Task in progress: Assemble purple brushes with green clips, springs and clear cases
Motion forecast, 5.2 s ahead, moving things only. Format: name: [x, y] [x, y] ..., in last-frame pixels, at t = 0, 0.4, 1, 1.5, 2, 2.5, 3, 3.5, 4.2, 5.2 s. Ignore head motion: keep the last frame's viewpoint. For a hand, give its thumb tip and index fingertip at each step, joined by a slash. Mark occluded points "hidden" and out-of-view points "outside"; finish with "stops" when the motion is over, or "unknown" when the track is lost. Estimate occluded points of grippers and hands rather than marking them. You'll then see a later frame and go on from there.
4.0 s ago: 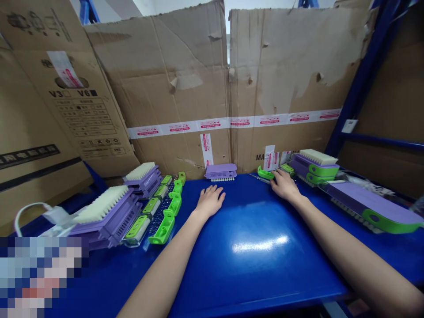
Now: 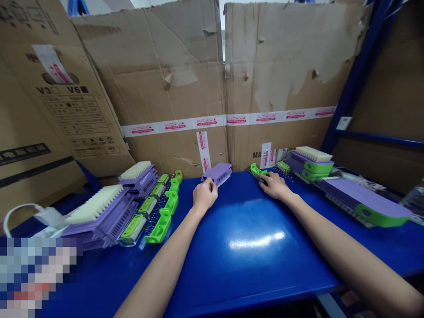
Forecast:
purple brush with white bristles: [217, 174] [211, 175] [210, 175] [215, 176] [216, 175] [210, 175] [211, 176] [215, 180] [216, 182] [219, 183]
curved green end clip: [259, 171] [259, 171] [259, 171] [259, 171] [261, 165] [249, 176] [236, 179] [235, 181] [235, 184] [237, 185]
left hand: [215, 185]/[215, 188] [199, 179]/[201, 184] [202, 177]/[202, 182] [207, 177]/[206, 183] [209, 179]/[207, 182] [214, 185]/[210, 170] [215, 183]/[215, 175] [220, 185]/[223, 180] [231, 193]/[225, 179] [232, 194]/[229, 182]
right hand: [260, 182]/[257, 174] [260, 182]/[257, 174] [260, 182]/[257, 174] [260, 182]/[257, 174] [262, 171]/[259, 160] [251, 174]/[253, 160] [240, 174]/[245, 169] [238, 174]/[242, 170] [238, 176]/[240, 172] [237, 177]/[233, 178]

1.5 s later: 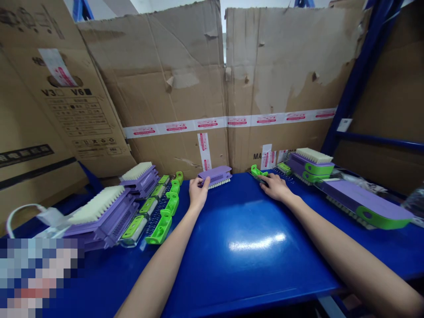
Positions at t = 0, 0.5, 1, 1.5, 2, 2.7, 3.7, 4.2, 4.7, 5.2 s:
purple brush with white bristles: [215, 177] [216, 176] [210, 176] [212, 177] [216, 181] [217, 183] [219, 184] [217, 188] stops
curved green end clip: [259, 172] [261, 166] [249, 177] [236, 180] [235, 182] [235, 185] [237, 186] stops
left hand: [207, 178]/[206, 184] [210, 179]/[208, 183] [214, 186]/[211, 171] [215, 184]/[216, 176] [220, 186]/[223, 181] [231, 194]/[226, 180] [232, 195]/[229, 183] [235, 196]/[224, 176] [229, 196]/[225, 180] [227, 197]/[226, 180]
right hand: [261, 183]/[257, 176] [262, 172]/[259, 162] [251, 175]/[254, 161] [240, 175]/[246, 170] [238, 175]/[242, 171] [238, 177]/[240, 174] [238, 178]/[233, 179] [232, 181]/[229, 176] stops

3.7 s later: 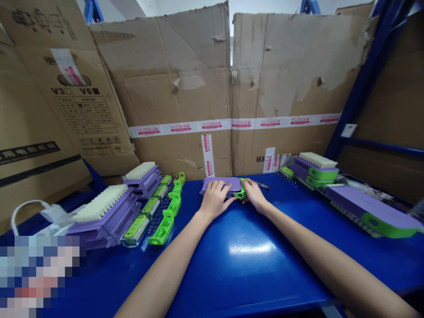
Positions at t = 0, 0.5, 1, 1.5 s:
left hand: [235, 197]/[232, 185] [238, 199]/[227, 178] [232, 199]/[228, 183] [229, 199]/[230, 182]

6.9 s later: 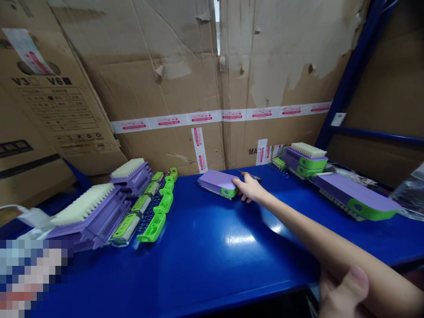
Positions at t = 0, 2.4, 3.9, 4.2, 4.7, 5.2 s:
curved green end clip: [229, 191] [230, 191] [226, 181] stops
right hand: [234, 178]/[240, 174] [254, 168]/[260, 161] [256, 174]/[256, 168] [258, 173]/[258, 167] [268, 167]/[269, 164] [268, 169]/[272, 169]

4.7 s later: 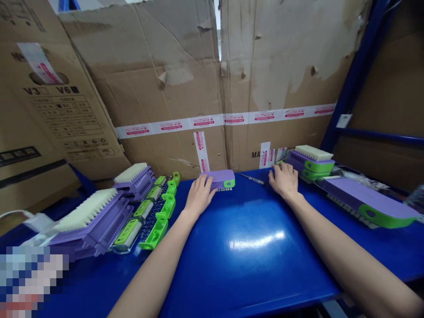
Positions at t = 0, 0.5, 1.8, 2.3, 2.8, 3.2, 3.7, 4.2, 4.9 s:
purple brush with white bristles: [218, 180] [218, 180] [215, 176] [213, 172] stops
curved green end clip: [229, 183] [229, 183] [228, 177] [225, 174] stops
small green slotted plate: [282, 163] [282, 164] [278, 170] [277, 170] [277, 164] [232, 187] [226, 193] stops
left hand: [216, 189]/[213, 178] [216, 189]/[212, 178] [214, 189]/[214, 182] [215, 191]/[212, 178] [214, 189]/[212, 177] [222, 195]/[225, 184] [223, 197]/[223, 198] [223, 198]/[224, 195] [223, 198]/[226, 193]
right hand: [271, 171]/[273, 168] [271, 172]/[276, 172] [282, 172]/[282, 173] [282, 173]/[279, 171] [281, 167]/[276, 163] [240, 186]/[231, 183] [255, 179]/[253, 174] [264, 179]/[261, 177] [269, 182]/[266, 175]

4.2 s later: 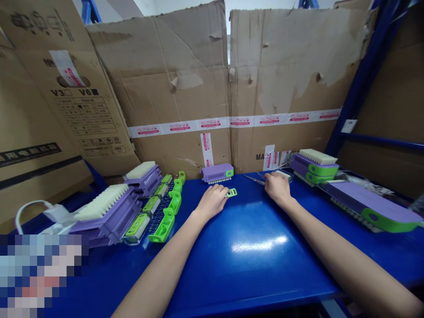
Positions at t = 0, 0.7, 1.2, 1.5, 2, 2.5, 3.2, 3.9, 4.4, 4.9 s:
metal coil spring: hidden hidden [248, 177] [239, 188] [234, 191] [236, 184] [236, 193] [237, 190] stops
left hand: [228, 198]/[228, 194] [227, 197]/[230, 192] [227, 197]/[229, 193] [229, 197]/[227, 197] [222, 196]/[227, 186] [225, 191]/[226, 185] [230, 188]/[229, 183] [232, 187]/[229, 180] [234, 187]/[227, 178] [231, 195]/[226, 178]
right hand: [268, 180]/[265, 179] [272, 183]/[269, 176] [254, 180]/[249, 177] [244, 192]/[238, 186] [247, 194]/[240, 184] [243, 190]/[234, 181] [238, 175]/[235, 182] [236, 181]/[236, 181] [237, 183]/[238, 181] [234, 191]/[233, 186]

